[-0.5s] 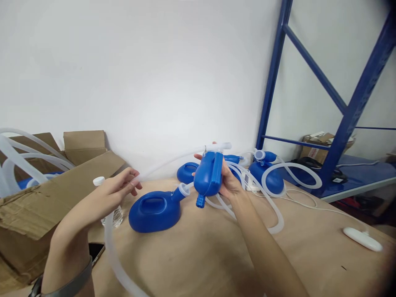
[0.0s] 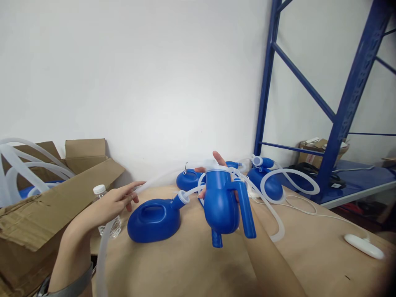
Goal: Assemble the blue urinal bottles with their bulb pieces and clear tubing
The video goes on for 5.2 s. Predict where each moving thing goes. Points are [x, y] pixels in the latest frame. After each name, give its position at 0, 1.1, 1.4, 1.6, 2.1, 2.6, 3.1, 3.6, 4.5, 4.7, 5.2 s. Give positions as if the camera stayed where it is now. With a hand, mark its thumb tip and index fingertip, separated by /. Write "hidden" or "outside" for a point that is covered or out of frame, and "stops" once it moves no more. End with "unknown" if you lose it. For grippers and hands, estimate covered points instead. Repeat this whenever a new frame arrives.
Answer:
blue bulb piece with handle: [222, 205] [212, 245] [221, 176] [215, 167] [205, 174] [206, 181] [203, 189] [204, 182] [205, 177] [204, 177] [201, 179]
clear tubing: [102, 256] [81, 259] [70, 254] [69, 259] [62, 266] [64, 268] [58, 275] [47, 280] [33, 275] stops
metal hose clamp: [186, 166] hidden hidden hidden hidden hidden hidden [155, 189] [158, 173] [158, 173] [160, 175]
left hand: [141, 191]/[144, 186] [183, 201]/[192, 196] [172, 192]/[174, 189] [173, 185]/[175, 184] [169, 186]/[171, 184] [170, 187]/[170, 193] [172, 187]/[172, 193] [163, 184]/[168, 181] [160, 176]/[168, 187] [161, 175]/[164, 193] [170, 175]/[163, 195]
right hand: [234, 173]/[203, 153] [246, 250]/[195, 203] [233, 179]/[225, 151] [225, 164]/[232, 149] [217, 175]/[225, 156] [214, 194]/[222, 170] [210, 206]/[223, 180] [209, 200]/[222, 175] [210, 196]/[230, 170] [208, 195]/[227, 169] [206, 198]/[224, 171]

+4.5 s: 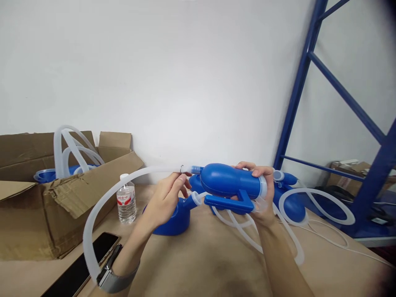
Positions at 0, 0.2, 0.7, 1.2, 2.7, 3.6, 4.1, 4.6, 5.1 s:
blue bulb piece with handle: [228, 181] [226, 181] [223, 182] [224, 182] [222, 183] [222, 186] [220, 185] [244, 167] [204, 180]
clear tubing: [88, 233] [88, 233] [91, 232] [94, 232] [94, 232] [96, 233] [93, 234] [108, 216] [95, 248]
metal hose clamp: [182, 170] [182, 170] [184, 172] [186, 173] [187, 174] [192, 178] [192, 178] [215, 164] hidden
left hand: [184, 173]/[189, 185] [186, 172]/[185, 189] [194, 174]/[185, 191] [189, 176]/[185, 193] [191, 178]/[187, 195] [196, 182]/[186, 195] [196, 179]/[189, 198] [175, 176]/[169, 164] [190, 187]/[190, 177]
right hand: [232, 199]/[254, 178] [229, 198]/[251, 177] [226, 201]/[247, 178] [227, 198]/[249, 178] [227, 199]/[245, 178] [229, 205]/[245, 184] [226, 202]/[242, 182] [248, 170]/[262, 161] [216, 173]/[216, 167]

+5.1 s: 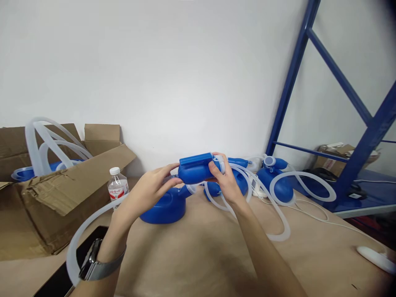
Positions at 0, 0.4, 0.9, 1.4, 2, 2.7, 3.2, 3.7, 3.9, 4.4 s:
blue bulb piece with handle: [197, 169] [164, 165] [168, 172] [168, 175] [181, 169] [168, 157] stops
blue urinal bottle: [165, 208] [165, 208] [165, 205] [168, 204] [182, 193] [186, 187] [184, 183] [170, 175] stops
clear tubing: [72, 249] [43, 250] [52, 253] [174, 283] [199, 271] [215, 263] [215, 263] [215, 263] [233, 279] [180, 223]
left hand: [181, 177]/[182, 167] [153, 170]/[147, 170] [154, 177]/[154, 174] [153, 178]/[157, 175] [172, 183]/[174, 172] [151, 206]/[148, 190] [194, 200]/[189, 179] [180, 203]/[173, 189] [180, 198]/[177, 188] [232, 253]/[250, 211]
right hand: [208, 161]/[208, 155] [188, 191]/[189, 177] [182, 194]/[188, 180] [183, 192]/[189, 183] [193, 188]/[203, 181] [192, 189]/[199, 175] [192, 189]/[185, 173] [248, 193]/[251, 181] [246, 201]/[247, 192] [214, 167]/[215, 161]

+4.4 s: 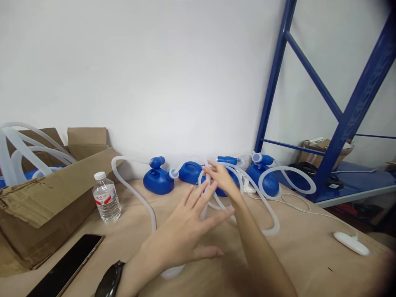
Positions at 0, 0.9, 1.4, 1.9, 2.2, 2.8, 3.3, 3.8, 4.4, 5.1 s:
clear tubing: [153, 224] [166, 189] stops
blue bulb piece with handle: [203, 190] [196, 197] [153, 284] [172, 240] [184, 215] [181, 188] [176, 199] [178, 192] [173, 205] [173, 225]
clear tubing: [276, 227] [281, 222] [217, 213] [234, 195] [236, 176] [212, 193] [242, 195] [245, 192] [236, 218] [236, 219]
translucent round lid: hidden hidden hidden hidden [149, 226] [149, 183] [150, 193] [157, 187] [158, 205] [156, 217]
left hand: [217, 249]/[232, 207] [141, 196]/[143, 191] [146, 183]/[148, 178] [157, 196]/[159, 192] [139, 174]/[150, 174] [173, 178]/[172, 168] [180, 192]/[168, 176] [180, 184]/[174, 178] [174, 184]/[168, 193] unknown
right hand: [201, 166]/[204, 160] [197, 208]/[192, 191] [157, 285]/[136, 257] outside [203, 200]/[185, 189] [199, 174]/[188, 166] [172, 230]/[164, 173] [176, 208]/[175, 182] [171, 220]/[173, 195] [174, 235]/[174, 212]

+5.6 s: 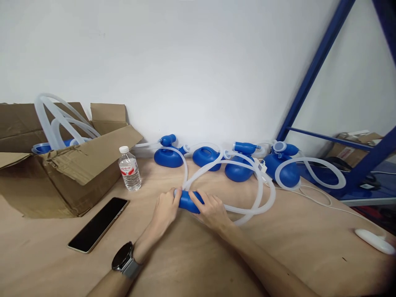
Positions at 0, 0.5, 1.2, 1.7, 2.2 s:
blue bulb piece with handle: [191, 201] [196, 199] [202, 195] [198, 202] [209, 191]
translucent round lid: [177, 196] [173, 197] [166, 199] stops
white plastic ring: hidden [182, 197] [190, 192] [184, 199] [173, 199]
right hand: [194, 206]/[188, 191] [196, 204]/[197, 187] [200, 200]/[203, 184] [197, 210]/[196, 191] [206, 198]/[209, 181]

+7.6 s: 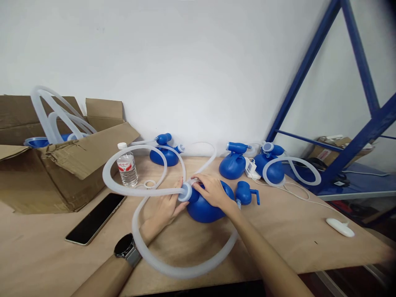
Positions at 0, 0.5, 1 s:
blue urinal bottle: [209, 204] [211, 204] [215, 209]
clear tubing: [176, 272] [176, 271] [190, 247]
white bottle cap with tube connector: [185, 192] [183, 185] [191, 178]
left hand: [186, 201]/[184, 179] [181, 194]/[176, 189] [190, 178]/[193, 181]
right hand: [192, 182]/[190, 180] [194, 175]/[195, 179] [196, 179]/[196, 185]

